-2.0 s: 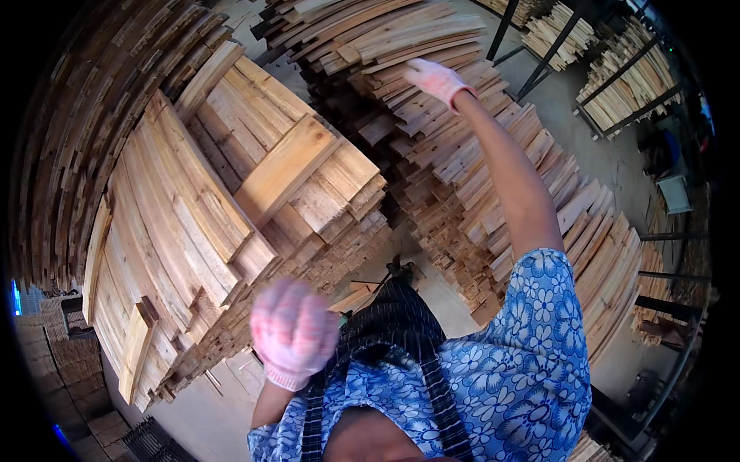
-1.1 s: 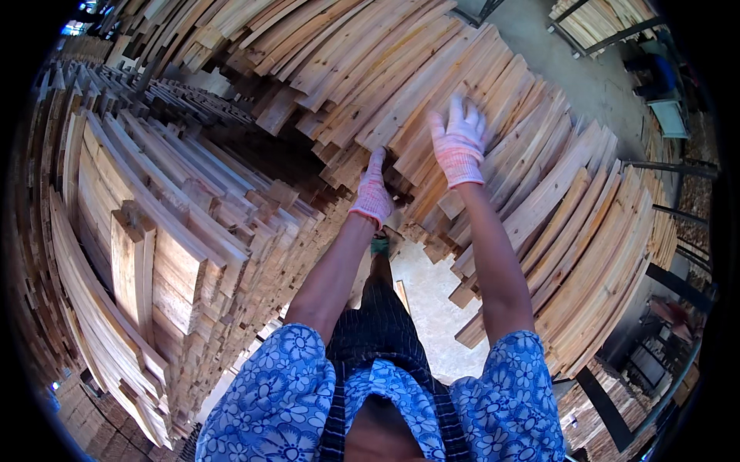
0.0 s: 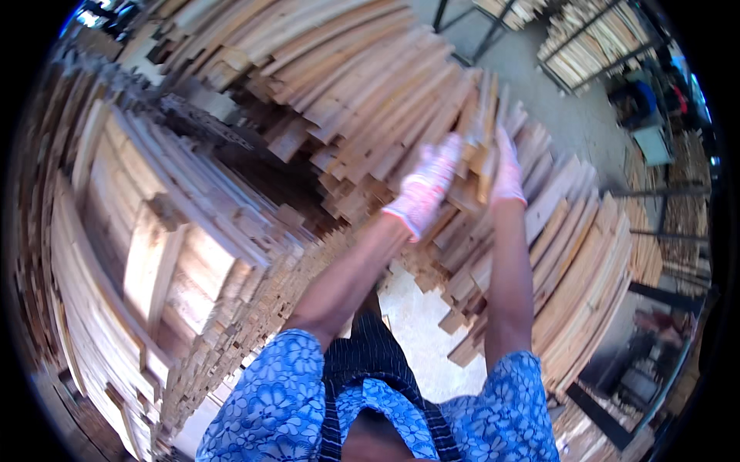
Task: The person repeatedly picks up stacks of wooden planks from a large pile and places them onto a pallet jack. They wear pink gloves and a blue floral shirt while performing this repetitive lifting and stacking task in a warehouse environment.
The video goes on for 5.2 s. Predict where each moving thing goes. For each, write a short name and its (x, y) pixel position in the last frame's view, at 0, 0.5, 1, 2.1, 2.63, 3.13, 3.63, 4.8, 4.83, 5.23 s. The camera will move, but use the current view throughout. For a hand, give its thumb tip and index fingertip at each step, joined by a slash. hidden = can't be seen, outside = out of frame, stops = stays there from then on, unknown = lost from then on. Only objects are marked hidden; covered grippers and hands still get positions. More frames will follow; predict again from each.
first bundle of wooden planks: (476, 139) (424, 232) (416, 234) (103, 289) (99, 295) (113, 244) (99, 239) (125, 182) stops
second bundle of wooden planks: hidden hidden hidden hidden hidden hidden hidden (395, 73) (395, 73) (385, 91)
left hand: (452, 138)/(444, 151) (412, 253)/(415, 249) (444, 321)/(393, 243) (100, 373)/(106, 333) (115, 369)/(99, 321) (124, 358)/(108, 323) (92, 322)/(65, 260) (267, 341)/(197, 305) (303, 351)/(239, 316) (382, 131)/(353, 104)
right hand: (499, 130)/(488, 130) (457, 243)/(450, 226) (449, 238)/(467, 187) (106, 222)/(94, 170) (70, 300)/(68, 242) (119, 170)/(119, 115) (32, 200)/(49, 164) (295, 68)/(304, 48) (349, 72)/(357, 58) (370, 157)/(363, 155)

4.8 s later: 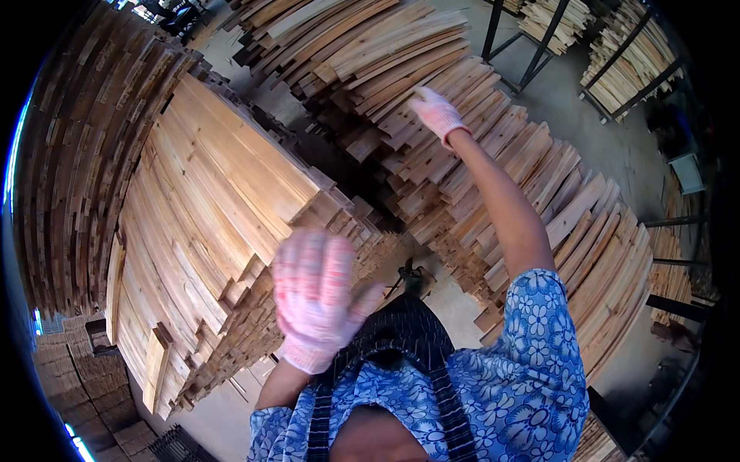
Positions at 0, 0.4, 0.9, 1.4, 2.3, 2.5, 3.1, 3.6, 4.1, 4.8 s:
second bundle of wooden planks: (445, 102) (434, 116) (422, 110) (453, 192) (441, 161) (199, 220) (135, 363) (139, 355) (136, 367) (136, 367)
pair of narrow wooden planks: hidden hidden hidden hidden hidden hidden (131, 348) (126, 323) (162, 259) (140, 187)
pair of orange-toned wooden planks: hidden hidden hidden hidden hidden hidden (134, 388) (130, 375) (135, 367) (151, 336)
left hand: (375, 286)/(345, 238) (432, 148)/(409, 126) (415, 127)/(383, 113) (444, 231)/(440, 244) (430, 287)/(380, 203) (216, 387)/(187, 280) (134, 376)/(134, 371) (141, 371)/(121, 361) (134, 349)/(124, 340) (151, 316)/(130, 309)
right hand: (408, 100)/(413, 89) (422, 170)/(416, 169) (390, 150)/(399, 163) (457, 259)/(469, 247) (431, 280)/(454, 221) (262, 348)/(262, 258) (134, 361)/(137, 346) (215, 259)/(167, 219) (197, 237)/(174, 210) (173, 159)/(143, 150)

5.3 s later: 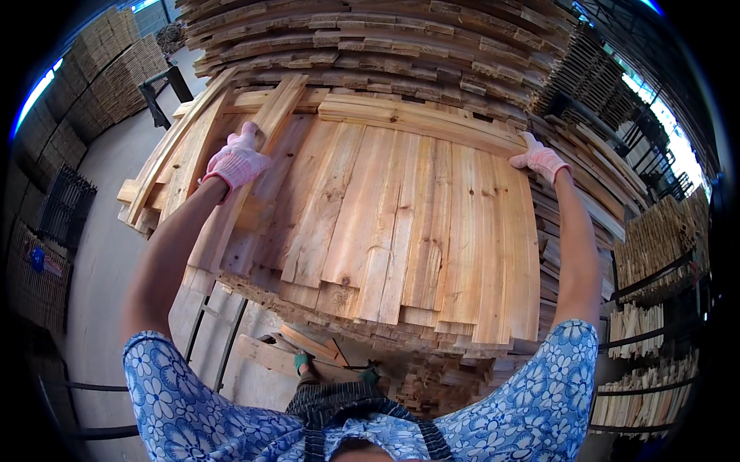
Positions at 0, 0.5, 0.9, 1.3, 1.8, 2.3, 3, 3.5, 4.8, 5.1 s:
second bundle of wooden planks: (185, 148) (185, 148) (185, 148) (185, 148) (185, 148) (185, 148) (193, 153) (185, 177) (148, 162) (150, 158)
pair of narrow wooden planks: (422, 121) (440, 122) stops
pair of orange-toned wooden planks: (243, 173) (175, 311) (367, 373) (343, 369) (377, 275) (410, 264) (343, 255) stops
left hand: (266, 163)/(249, 131) (161, 293)/(166, 263) (356, 351)/(374, 340) (381, 360)/(396, 348) (446, 373)/(447, 332) (350, 264)/(351, 203) (174, 162)/(169, 147) (174, 177)/(179, 158) (162, 161)/(167, 134) (168, 158)/(173, 131)
right hand: (514, 161)/(522, 132) (510, 187)/(520, 169) (505, 187)/(520, 171) (496, 203)/(505, 175) (484, 292)/(471, 243) (434, 278)/(427, 238) (336, 230)/(332, 192) (216, 99)/(238, 91) (258, 148)/(285, 121) (265, 148)/(292, 120)

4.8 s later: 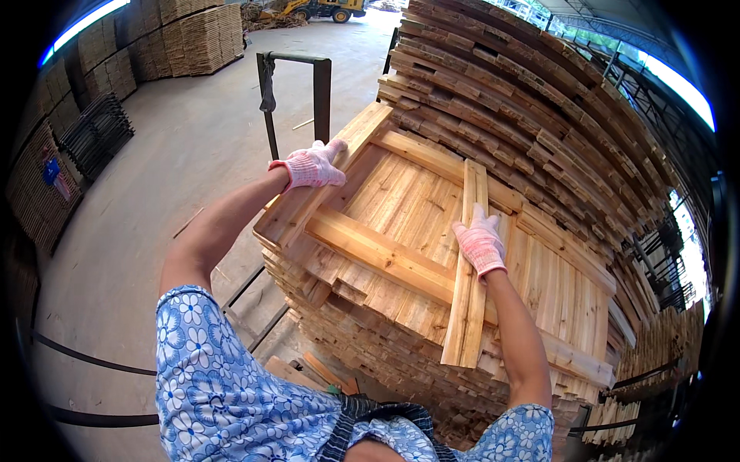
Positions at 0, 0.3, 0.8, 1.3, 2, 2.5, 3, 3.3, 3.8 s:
second bundle of wooden planks: (324, 173) (331, 172) (352, 181) (338, 182) (328, 165) (336, 161) stops
left hand: (338, 181)/(342, 147) (347, 181)/(349, 146) (359, 144)/(344, 137) (351, 147)/(333, 138) (318, 142)/(326, 133) (472, 383)/(508, 368) (473, 459)/(475, 447) (499, 451)/(494, 433) (502, 461)/(499, 446)
right hand: (455, 224)/(479, 206) (461, 227)/(484, 208) (373, 157)/(391, 151) (407, 157)/(421, 136) (399, 168)/(403, 145) (502, 443)/(513, 443) outside outside outside

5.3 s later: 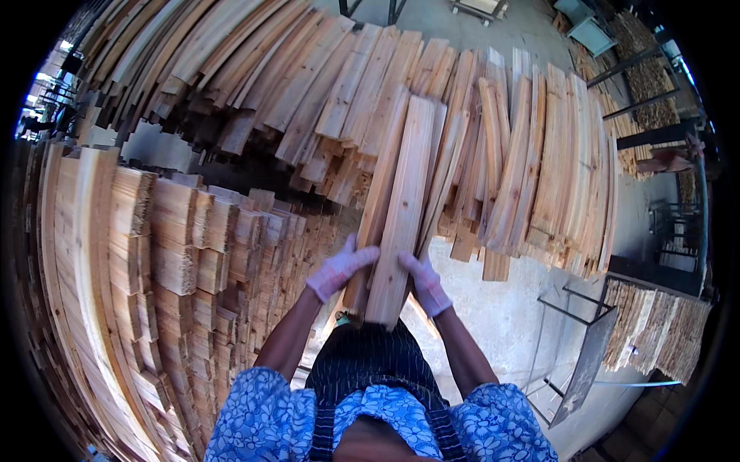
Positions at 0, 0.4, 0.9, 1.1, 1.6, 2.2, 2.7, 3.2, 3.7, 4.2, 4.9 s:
third bundle of wooden planks: (402, 202) (391, 244) (214, 155) (79, 355) (88, 402) (107, 409) (106, 305) (101, 303) (95, 337) (130, 405) outside
left hand: (373, 259)/(356, 239) (378, 269)/(358, 239) (245, 436)/(157, 289) unknown
right hand: (400, 258)/(402, 239) (415, 243)/(402, 241) (332, 220)/(305, 196) unknown

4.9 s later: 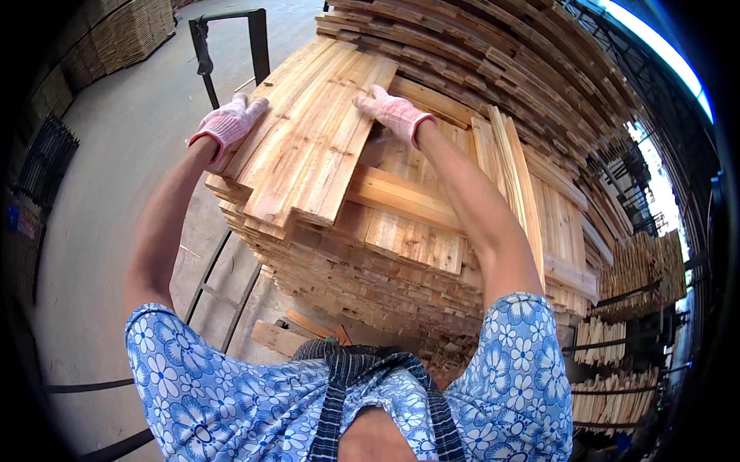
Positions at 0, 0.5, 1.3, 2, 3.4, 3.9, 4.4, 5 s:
pair of narrow wooden planks: (553, 179) (553, 179) (553, 179) (553, 179) (553, 179) (553, 179) (532, 159) (532, 161)
third bundle of wooden planks: (335, 139) (529, 222) (551, 234) (558, 241) (391, 164) (408, 170) stops
left hand: (262, 101)/(240, 103) (452, 180)/(456, 155) (543, 178)/(528, 141) (552, 210)/(544, 171) (258, 96)/(240, 107) (256, 101)/(232, 109) (239, 103)/(228, 106) (228, 104)/(223, 104)
right hand: (353, 101)/(371, 88) (533, 168)/(539, 164) (558, 203)/(569, 178) (558, 213)/(567, 187) (398, 122)/(426, 107) (438, 135)/(444, 124) (456, 125)/(458, 103) (490, 151)/(502, 129)

